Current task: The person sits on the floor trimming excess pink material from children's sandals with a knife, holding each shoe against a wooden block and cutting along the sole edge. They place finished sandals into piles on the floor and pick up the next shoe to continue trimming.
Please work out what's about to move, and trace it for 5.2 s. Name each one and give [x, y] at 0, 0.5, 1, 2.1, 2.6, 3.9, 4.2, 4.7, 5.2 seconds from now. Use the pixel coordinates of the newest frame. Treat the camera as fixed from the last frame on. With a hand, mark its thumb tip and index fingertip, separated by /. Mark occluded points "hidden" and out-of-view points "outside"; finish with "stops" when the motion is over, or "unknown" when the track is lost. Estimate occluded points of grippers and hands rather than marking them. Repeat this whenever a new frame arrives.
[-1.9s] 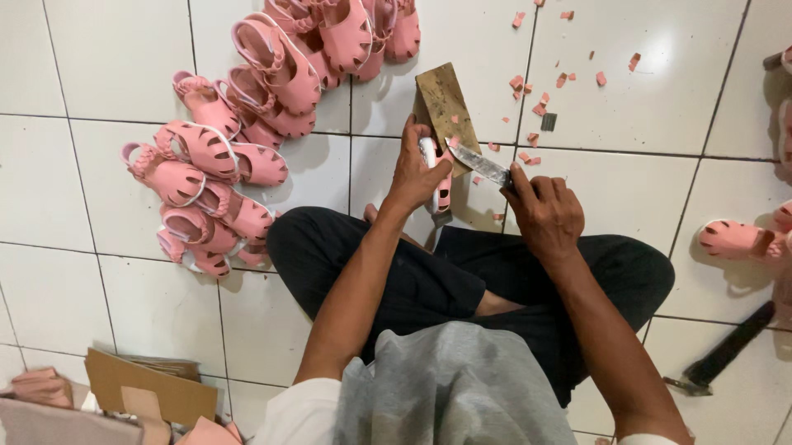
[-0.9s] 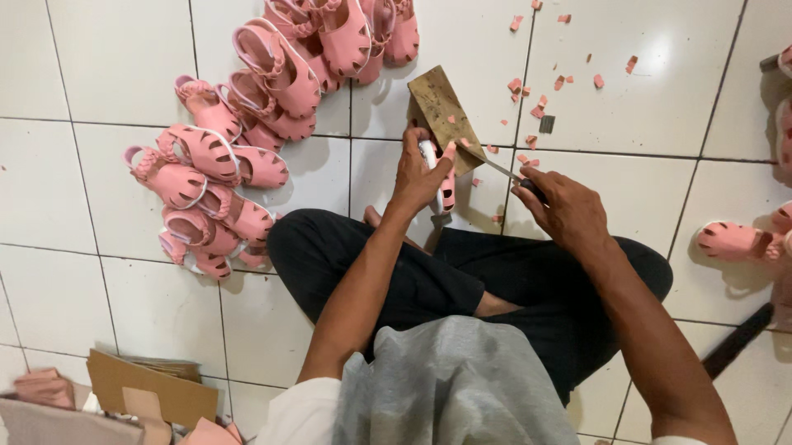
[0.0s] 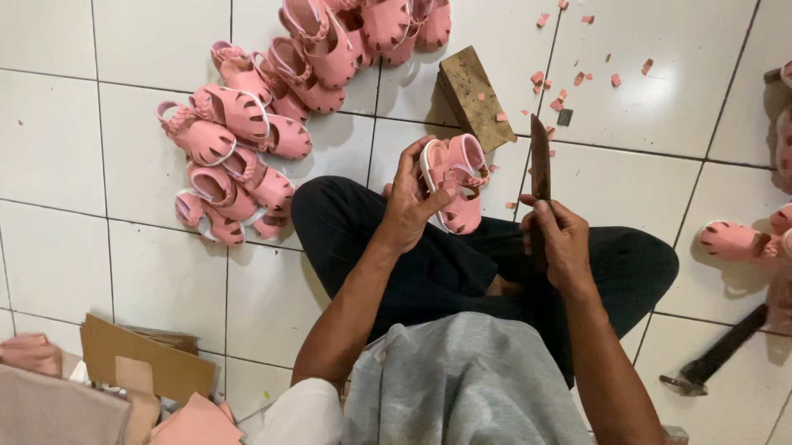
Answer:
knife with black handle: [541, 179] [519, 186] [578, 207] [733, 160] [634, 189] [626, 187] [571, 216] [570, 121] [486, 102]
pink child's sandal: [455, 183] [458, 192] [229, 48] outside stops
pink child's sandal: hidden hidden hidden [599, 217] [494, 247] [528, 209] [516, 219] [458, 231] [441, 231]
left hand: [452, 189]/[433, 138] [445, 202]/[445, 168] [280, 85]/[237, 52] [590, 233]/[595, 187] [486, 201]/[539, 230] [521, 234]/[508, 223] [504, 229]/[494, 222] [447, 239]/[443, 241] [431, 241]/[430, 239]
right hand: [537, 202]/[522, 200] [481, 225]/[490, 223] [569, 236]/[561, 226] [652, 201]/[656, 207] [559, 247]/[576, 243] [546, 229]/[562, 235] [545, 226]/[568, 214] [549, 150]/[555, 163] [463, 142]/[500, 146]

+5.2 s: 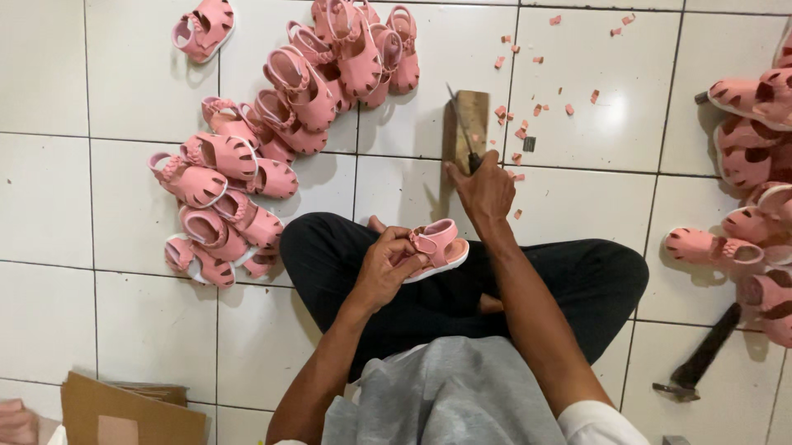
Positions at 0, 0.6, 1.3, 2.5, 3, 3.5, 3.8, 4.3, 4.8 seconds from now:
knife with black handle: [465, 131] [522, 144] [467, 97] [512, 177] [511, 162] [500, 189] stops
pink child's sandal: [433, 250] [439, 245] [435, 247] [464, 221] [472, 191] [471, 190] [470, 190] [465, 193] [461, 194]
left hand: [425, 260]/[423, 258] [428, 254]/[425, 255] [424, 257]/[424, 258] [459, 192]/[455, 189] [464, 164]/[453, 157] [466, 165]/[441, 163] [465, 166]/[440, 164] [460, 170]/[440, 159] [457, 171]/[441, 158]
right hand: [447, 168]/[481, 170] [514, 172]/[518, 176] [451, 145]/[483, 131] [485, 219]/[496, 215] [482, 192]/[492, 195] [517, 203]/[517, 202] [519, 199]/[516, 205] [514, 203]/[524, 196] [515, 204]/[525, 194]

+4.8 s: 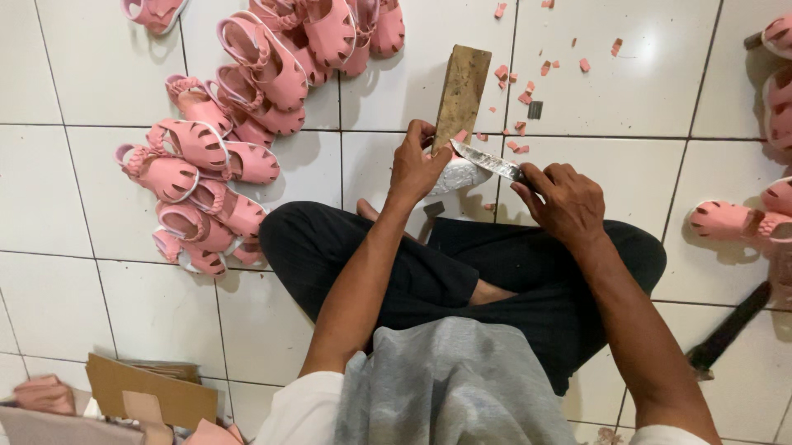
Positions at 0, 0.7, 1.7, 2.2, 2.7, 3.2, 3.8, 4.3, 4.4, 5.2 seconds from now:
knife with black handle: [495, 166] [496, 165] [489, 161] [488, 160] [493, 160] [484, 154] [491, 150] [526, 146] [534, 149] [593, 143]
pink child's sandal: [455, 172] [456, 173] [454, 172] [455, 172] [456, 172] [456, 171] [459, 169] [464, 184] [462, 187] [215, 85]
left hand: [449, 147]/[433, 132] [449, 146]/[434, 132] [448, 146]/[433, 131] [449, 146]/[435, 131] [449, 146]/[434, 130] [450, 145]/[434, 129] [457, 140]/[437, 127] [455, 165]/[435, 152] [458, 189]/[440, 166] [253, 107]/[181, 85]
right hand: [514, 184]/[526, 172] [513, 185]/[524, 169] [507, 182]/[517, 164] [505, 180]/[516, 163] [507, 183]/[518, 164] [500, 176]/[511, 158] [508, 168]/[515, 156] [511, 180]/[509, 184] [499, 181]/[499, 188] [552, 183]/[554, 185]

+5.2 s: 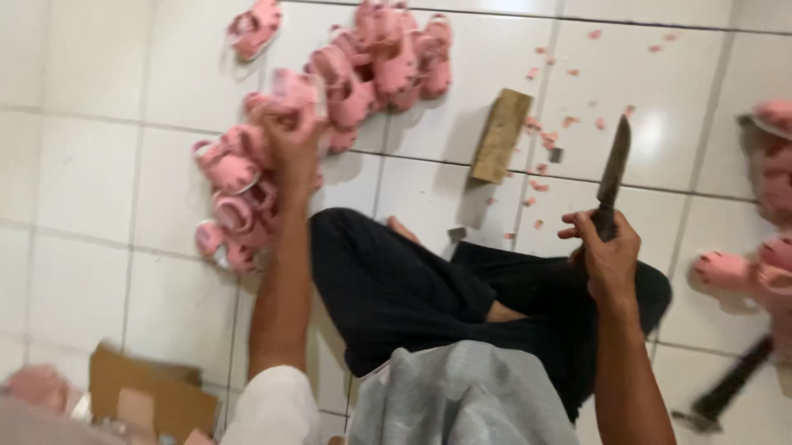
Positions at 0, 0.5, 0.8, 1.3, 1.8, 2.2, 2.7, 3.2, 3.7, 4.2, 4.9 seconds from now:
knife with black handle: [613, 179] [773, 289] [762, 278] [662, 183] [646, 179] [643, 179] [625, 181] [610, 181] [631, 178] [627, 176] [620, 197]
pink child's sandal: [295, 99] [313, 104] stops
pink child's sandal: [740, 274] [737, 280] [722, 277] [609, 248] [522, 224] [515, 232] [523, 238] [519, 242] [523, 221] [521, 216] [522, 214]
left hand: [319, 122]/[264, 97] [285, 118]/[265, 96] [392, 152]/[386, 129] [577, 286]/[588, 206] [509, 264]/[516, 206] [501, 264]/[509, 210] [519, 230]/[528, 209] [514, 235]/[517, 222] [519, 235]/[514, 217] [515, 248]/[513, 219] [522, 233]/[517, 221]
right hand: [574, 212]/[576, 215] [762, 270]/outside [739, 271]/[770, 283] [651, 239]/[666, 231] [584, 236]/[602, 245] [567, 239]/[591, 243] [559, 242]/[583, 247] [551, 243]/[577, 250] [553, 232]/[574, 239] [553, 227]/[572, 234] [554, 222]/[576, 219]

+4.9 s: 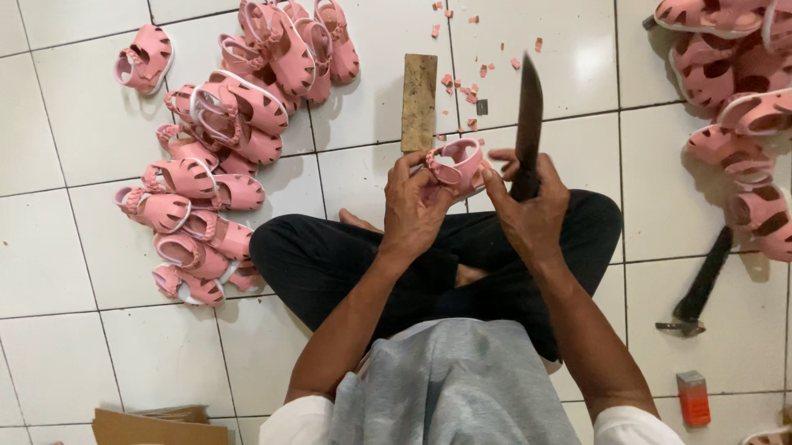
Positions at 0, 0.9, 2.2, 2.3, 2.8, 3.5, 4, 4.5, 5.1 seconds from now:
knife with black handle: [528, 130] [455, 116] [454, 159] [453, 159] [448, 153] [450, 148] [445, 144] [443, 142] [439, 137]
pink child's sandal: [453, 172] [424, 159] [423, 160] [422, 161] [423, 158] [424, 154] stops
left hand: [455, 191]/[448, 180] [425, 137]/[400, 143] [416, 149]/[398, 144] [416, 148]/[398, 144] [415, 146]/[397, 139] stops
right hand: [475, 172]/[495, 162] [437, 153]/[454, 153] [472, 173]/[481, 158] [471, 174]/[480, 158] [469, 170]/[477, 151] [469, 165]/[477, 147] [464, 161]/[472, 143] [460, 160]/[470, 142] [455, 153]/[463, 134]

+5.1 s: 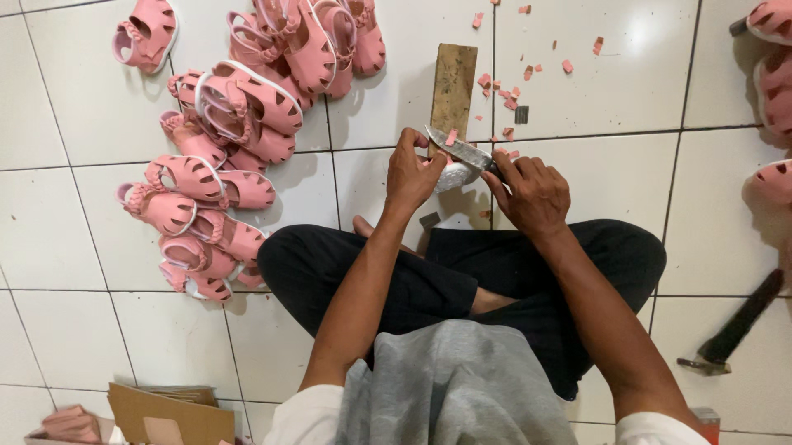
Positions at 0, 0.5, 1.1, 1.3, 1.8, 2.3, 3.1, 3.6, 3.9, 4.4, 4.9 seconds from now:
knife with black handle: [470, 155] [471, 155] [489, 154] [522, 170] [499, 167] [517, 165] outside outside [708, 149] [572, 173] [575, 177]
pink child's sandal: [454, 171] [454, 171] [454, 169] [454, 167] [442, 226] [372, 206] [206, 145] stops
pink child's sandal: hidden hidden hidden hidden hidden hidden outside [626, 207] [500, 230] [461, 259] [464, 254]
left hand: [443, 154]/[423, 145] [444, 153]/[423, 144] [447, 150]/[423, 145] [442, 153]/[423, 142] [430, 224]/[416, 208] [385, 235]/[361, 202] [237, 173]/[187, 153] [503, 216]/[502, 175] [473, 214]/[520, 217] [437, 224]/[493, 239] [425, 224]/[450, 207]
right hand: [487, 175]/[499, 154] [488, 175]/[500, 154] [506, 170]/[510, 154] [536, 185]/[538, 179] [470, 208]/[473, 215] [482, 207]/[481, 213] outside [674, 180]/[688, 196] [606, 211]/[609, 226] [520, 251]/[545, 257] [505, 257]/[534, 253]

